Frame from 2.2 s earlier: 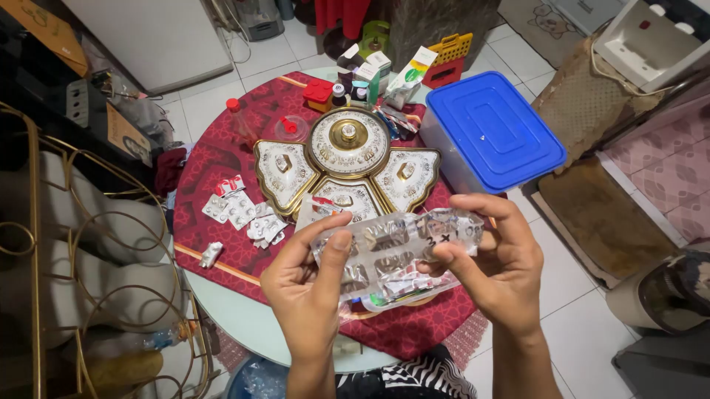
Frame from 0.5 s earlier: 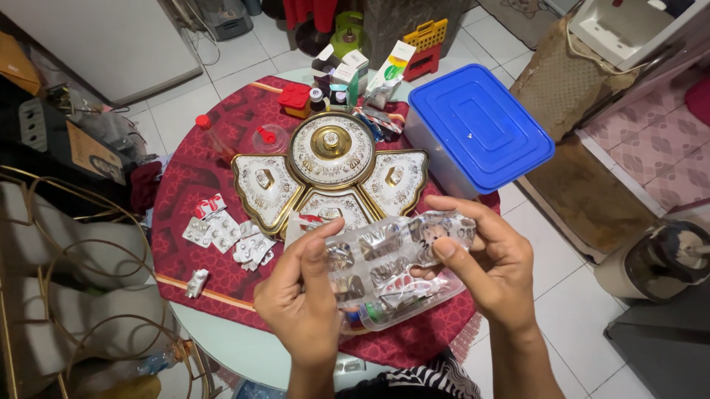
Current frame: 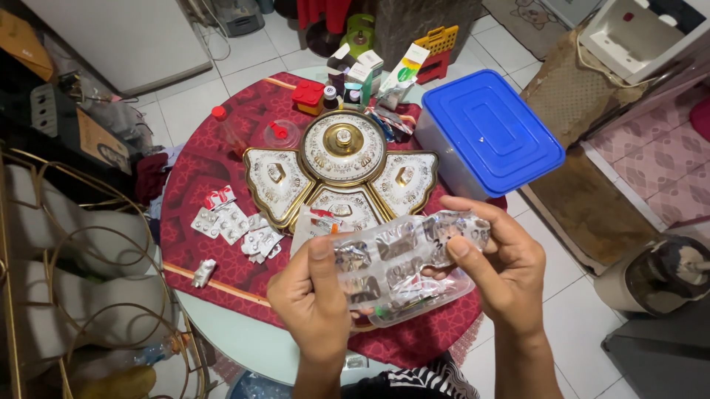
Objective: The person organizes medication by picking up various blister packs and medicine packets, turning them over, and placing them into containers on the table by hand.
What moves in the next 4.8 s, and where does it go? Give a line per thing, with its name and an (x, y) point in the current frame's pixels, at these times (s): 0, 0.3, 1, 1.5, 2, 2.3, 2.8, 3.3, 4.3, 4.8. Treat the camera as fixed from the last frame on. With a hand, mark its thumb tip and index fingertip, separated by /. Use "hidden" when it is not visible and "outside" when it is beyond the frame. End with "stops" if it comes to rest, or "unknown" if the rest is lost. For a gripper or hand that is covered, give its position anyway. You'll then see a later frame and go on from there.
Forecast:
large silver blister pack with pale gold back: (402, 256) (401, 256) (410, 250) (418, 248) (399, 216) (392, 177) (412, 152) (401, 122) (393, 125) (393, 125)
left hand: (318, 243)/(349, 243) (304, 256)/(344, 269) (313, 252)/(350, 269) (329, 244)/(357, 262) (324, 203)/(338, 232) (341, 171)/(356, 169) (373, 144)/(384, 129) (388, 118)/(381, 106) (324, 171)/(320, 160) (243, 248)/(228, 244)
right hand: (454, 240)/(449, 202) (449, 241)/(445, 202) (448, 234)/(445, 199) (454, 227)/(453, 194) (428, 206)/(427, 183) (417, 166)/(416, 155) (443, 143)/(442, 139) (418, 132)/(425, 125) (342, 168)/(338, 154) (267, 240)/(256, 225)

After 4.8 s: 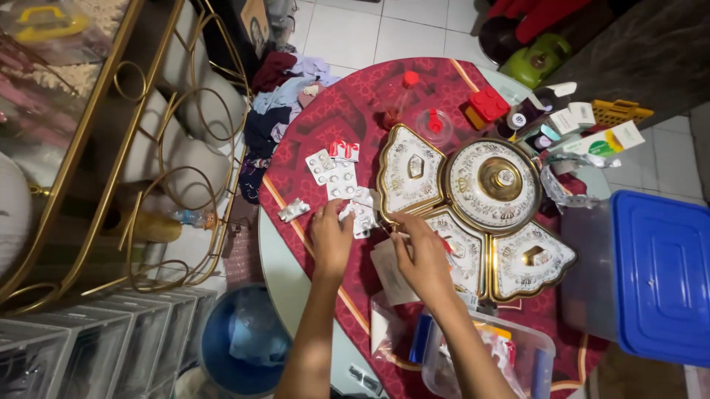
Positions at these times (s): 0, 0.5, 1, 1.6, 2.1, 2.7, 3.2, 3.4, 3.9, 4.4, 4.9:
silver blister pack with round pockets: (357, 213) (399, 221) (509, 311) (593, 388) (663, 381) outside outside outside outside outside outside
left hand: (351, 213)/(340, 201) (376, 225)/(374, 216) (481, 338)/(479, 318) outside/(558, 397) outside outside outside outside outside outside outside
right hand: (393, 234)/(392, 213) (413, 250)/(430, 217) (532, 331)/(539, 311) outside outside outside outside outside outside outside outside

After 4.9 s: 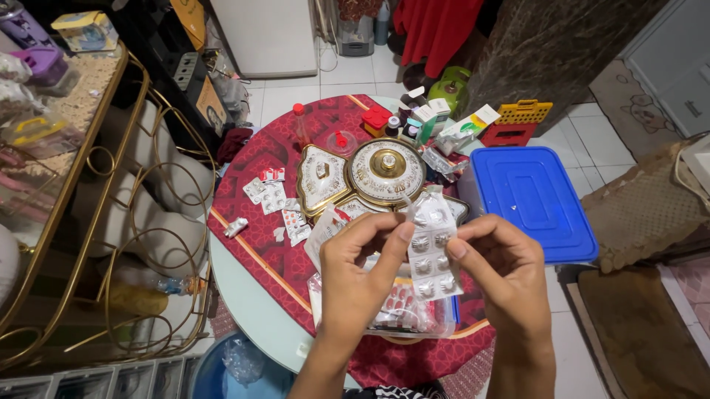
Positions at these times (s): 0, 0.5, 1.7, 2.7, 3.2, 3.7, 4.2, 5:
silver blister pack with round pockets: (433, 246) (426, 248) (414, 249) (414, 252) (416, 253) (417, 253) (436, 209) (450, 184)
left hand: (409, 230)/(410, 223) (414, 240)/(411, 240) (380, 241)/(388, 248) (383, 239)/(390, 243) (387, 239)/(392, 244) (388, 237)/(393, 244) (414, 219)/(418, 204) (439, 188)/(447, 181)
right hand: (453, 246)/(459, 241) (449, 248)/(449, 242) (437, 249)/(440, 245) (439, 251)/(440, 245) (442, 253)/(443, 249) (443, 250)/(445, 246) (452, 215)/(451, 206) (474, 200)/(468, 187)

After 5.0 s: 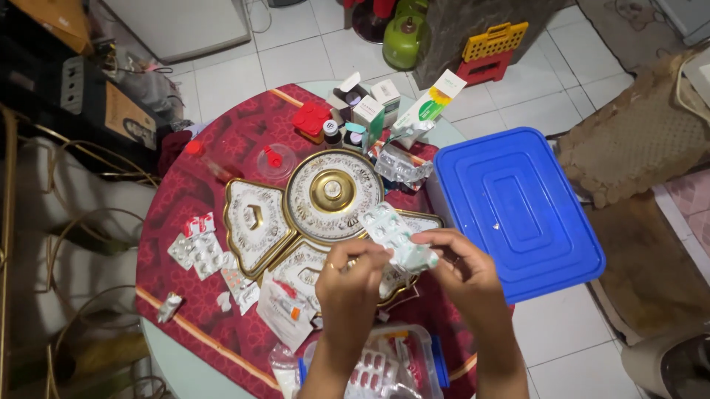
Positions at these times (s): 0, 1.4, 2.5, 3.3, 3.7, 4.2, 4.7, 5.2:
silver blister pack with round pockets: (397, 236) (400, 151) stops
yellow-backed blister pack with handwriting: (240, 282) (240, 282) (197, 288) (283, 317) (316, 333) (340, 318) (357, 334) (366, 345)
left hand: (379, 261)/(387, 252) (298, 253)/(292, 235) (152, 322)/(141, 311) outside outside outside outside outside
right hand: (429, 258)/(420, 242) (325, 228)/(323, 216) (155, 328)/(149, 300) (257, 378)/(236, 370) (305, 382)/(311, 367) outside outside/(413, 398) outside

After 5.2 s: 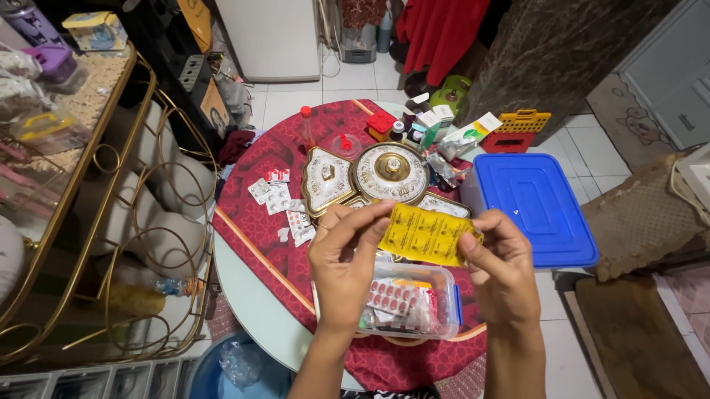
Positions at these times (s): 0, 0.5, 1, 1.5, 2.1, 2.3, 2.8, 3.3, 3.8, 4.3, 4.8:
yellow-backed blister pack with handwriting: (427, 235) (427, 238) (414, 226) (404, 232) (412, 227) (427, 231) (455, 222) (458, 228) (446, 219) (436, 220) (437, 221)
left hand: (386, 222)/(386, 201) (381, 227)/(380, 201) (387, 224)/(380, 195) (376, 218)/(394, 191) (402, 229)/(405, 216) (427, 243)/(419, 222) (416, 233)/(415, 222) (416, 229)/(414, 216) (415, 235)/(403, 206) (395, 229)/(386, 206) (392, 232)/(382, 202)
right hand: (469, 237)/(475, 228) (468, 242)/(468, 227) (460, 262)/(461, 253) (444, 276)/(427, 263) (465, 247)/(469, 218) (445, 240)/(447, 231) (487, 222)/(486, 208) (477, 228)/(497, 227) (475, 224)/(498, 216) (467, 231)/(485, 221) (466, 232)/(486, 226)

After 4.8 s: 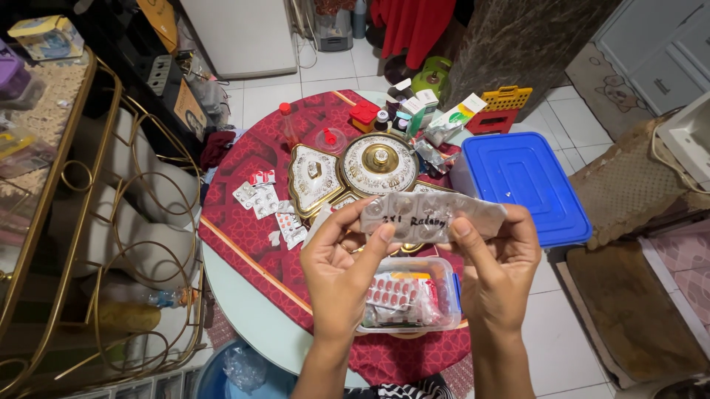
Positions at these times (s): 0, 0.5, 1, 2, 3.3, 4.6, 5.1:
yellow-backed blister pack with handwriting: (433, 216) (432, 215) (432, 215) (430, 218) (429, 218) (435, 243) (435, 244)
left hand: (386, 230)/(374, 199) (384, 228)/(373, 197) (384, 228)/(374, 195) (382, 231)/(372, 196) (379, 231)/(369, 196) (373, 246)/(374, 248) (372, 252)/(370, 254)
right hand: (463, 223)/(482, 215) (461, 223)/(482, 218) (461, 221)/(483, 218) (467, 223)/(481, 216) (468, 224)/(480, 213) (489, 248)/(495, 256) (491, 249)/(496, 258)

